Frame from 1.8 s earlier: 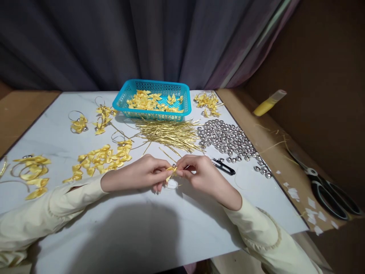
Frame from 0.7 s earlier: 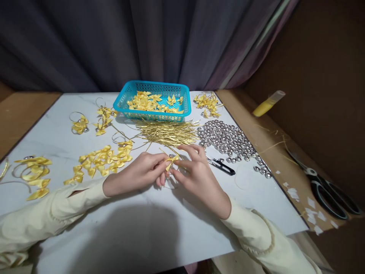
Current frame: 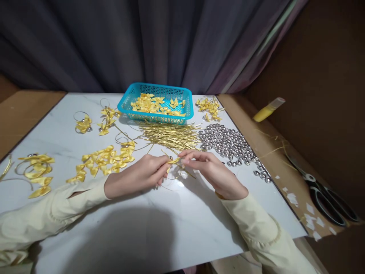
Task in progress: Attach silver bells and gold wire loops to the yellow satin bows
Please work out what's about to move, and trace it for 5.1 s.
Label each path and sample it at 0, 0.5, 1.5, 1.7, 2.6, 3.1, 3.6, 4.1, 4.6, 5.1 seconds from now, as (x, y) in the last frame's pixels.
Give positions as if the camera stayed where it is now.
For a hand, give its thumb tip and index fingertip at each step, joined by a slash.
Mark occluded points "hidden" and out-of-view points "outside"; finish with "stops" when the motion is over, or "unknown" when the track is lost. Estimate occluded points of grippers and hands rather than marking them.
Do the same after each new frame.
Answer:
yellow satin bow with silver bell and gold loop: (173, 161) (170, 157) (160, 144) (165, 153) (167, 161) (167, 166) (165, 171) (164, 173) (164, 175) (162, 179)
sewing needle with yellow thread: hidden (185, 157) hidden hidden hidden (204, 157) (234, 130) (238, 122) (259, 117) (279, 122)
left hand: (170, 165)/(167, 176) (168, 160)/(164, 171) (156, 149)/(154, 160) (162, 159)/(160, 168) (165, 166)/(158, 177) (164, 170)/(155, 182) (164, 172)/(153, 185) (163, 175)/(150, 188) (160, 176)/(148, 190) (158, 179)/(144, 194)
right hand: (182, 161)/(185, 166) (186, 150)/(188, 163) (182, 158)/(175, 159) (174, 163)/(170, 168) (173, 163)/(172, 168) (207, 138)/(207, 141) (239, 130)/(240, 125) (245, 130)/(245, 112) (256, 116)/(252, 117) (271, 114)/(271, 115)

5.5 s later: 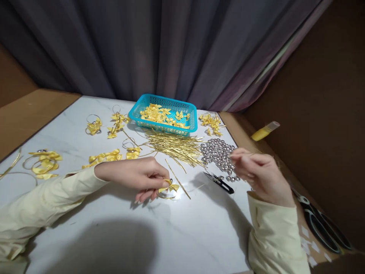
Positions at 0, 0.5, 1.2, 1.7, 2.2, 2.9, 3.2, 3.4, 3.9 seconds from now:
yellow satin bow with silver bell and gold loop: (171, 186) (172, 188) (172, 186) (173, 185) (178, 176) (175, 158) (177, 158) (178, 160) (179, 162)
sewing needle with yellow thread: (231, 156) (178, 189) hidden hidden hidden hidden hidden hidden hidden
left hand: (169, 186)/(155, 197) (169, 189)/(159, 199) (172, 187)/(160, 195) (171, 187)/(160, 198) (178, 174)/(170, 188) (174, 157)/(168, 170) (176, 157)/(171, 172) (177, 161)/(173, 174) (175, 161)/(172, 174)
right hand: (237, 158)/(232, 160) (181, 192)/(178, 189) (184, 191)/(178, 189) (182, 185)/(180, 190) (181, 182)/(182, 188) (182, 179)/(183, 183) (192, 173)/(194, 179) (195, 170)/(195, 176) (178, 185)/(180, 196)

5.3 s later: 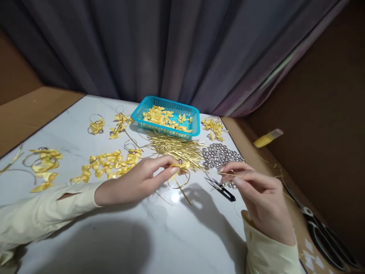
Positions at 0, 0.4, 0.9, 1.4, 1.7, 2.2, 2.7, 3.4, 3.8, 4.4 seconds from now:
yellow satin bow with silver bell and gold loop: (180, 167) (182, 178) (178, 174) (158, 133) (145, 112) (170, 166) (177, 186) (177, 189) (177, 188) (181, 186)
sewing needle with yellow thread: (229, 175) (272, 179) (325, 161) (230, 182) hidden hidden hidden hidden hidden hidden
left hand: (177, 168)/(178, 176) (178, 182)/(177, 189) (175, 176)/(170, 187) (158, 133)/(156, 143) (146, 113)/(148, 121) (168, 168)/(160, 177) (174, 189)/(165, 197) (174, 192)/(167, 201) (178, 192)/(169, 201) (183, 189)/(176, 203)
right hand: (229, 178)/(227, 183) (277, 177)/(269, 186) (297, 162)/(290, 161) (234, 182)/(232, 184) (227, 184)/(228, 188) (245, 161)/(240, 161) (188, 187)/(182, 183) (177, 194)/(176, 196) (179, 193)/(178, 198) (188, 191)/(187, 190)

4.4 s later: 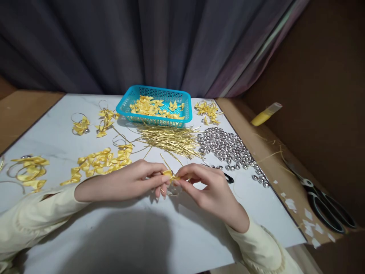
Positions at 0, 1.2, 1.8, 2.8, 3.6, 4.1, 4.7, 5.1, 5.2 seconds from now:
yellow satin bow with silver bell and gold loop: (171, 176) (172, 176) (172, 177) (173, 179) (174, 175) (172, 170) (171, 167) stops
left hand: (172, 179)/(166, 194) (173, 175)/(171, 191) (171, 173)/(169, 193) (172, 182)/(160, 195) (170, 178)/(159, 189) (167, 174)/(157, 183) (170, 164)/(166, 182) (167, 160)/(163, 174) (167, 162)/(165, 177)
right hand: (178, 180)/(177, 180) (183, 176)/(178, 183) (183, 177)/(177, 182) (181, 180)/(175, 187) (190, 172)/(181, 170) (191, 180)/(188, 167) (186, 175)/(190, 186) (193, 172)/(193, 184) (188, 179)/(187, 192)

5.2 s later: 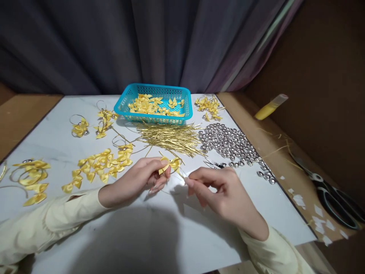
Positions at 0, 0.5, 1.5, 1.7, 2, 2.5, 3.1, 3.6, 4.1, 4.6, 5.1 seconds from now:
yellow satin bow with silver bell and gold loop: (171, 164) (173, 168) (171, 170) (171, 170) (171, 171) (171, 171) (173, 172) (173, 172) (174, 176) (173, 178) (171, 178)
sewing needle with yellow thread: (181, 176) (179, 174) (179, 178) (179, 179) (179, 180) (181, 179) (181, 179) (200, 156) (192, 174) (190, 177) (190, 162)
left hand: (168, 162)/(165, 177) (169, 165)/(168, 182) (170, 166)/(168, 184) (170, 167)/(167, 185) (168, 167)/(167, 186) (170, 167)/(165, 187) (170, 168)/(168, 186) (171, 172)/(167, 192) (171, 176)/(163, 197) (171, 178)/(168, 195) (172, 176)/(171, 194)
right hand: (189, 179)/(189, 193) (185, 183)/(186, 197) (184, 182)/(186, 197) (184, 181)/(185, 196) (184, 180)/(184, 195) (188, 180)/(187, 192) (188, 180)/(187, 192) (202, 171)/(199, 150) (185, 183)/(179, 174) (185, 181)/(177, 179) (185, 182)/(175, 179)

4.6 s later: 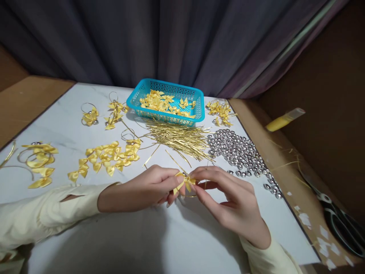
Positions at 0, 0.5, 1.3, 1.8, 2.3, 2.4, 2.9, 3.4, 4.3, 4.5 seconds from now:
sewing needle with yellow thread: (206, 183) (206, 167) hidden hidden hidden hidden hidden hidden hidden hidden
left hand: (183, 180)/(179, 197) (185, 178)/(182, 197) (182, 180)/(172, 199) (182, 179)/(172, 197) (182, 179)/(173, 199) (183, 179)/(174, 199) (181, 176)/(178, 197) (181, 184)/(173, 184) (185, 179)/(174, 192) (187, 181)/(173, 194)
right hand: (199, 186)/(192, 183) (199, 187)/(190, 183) (198, 180)/(192, 183) (195, 181)/(190, 181) stops

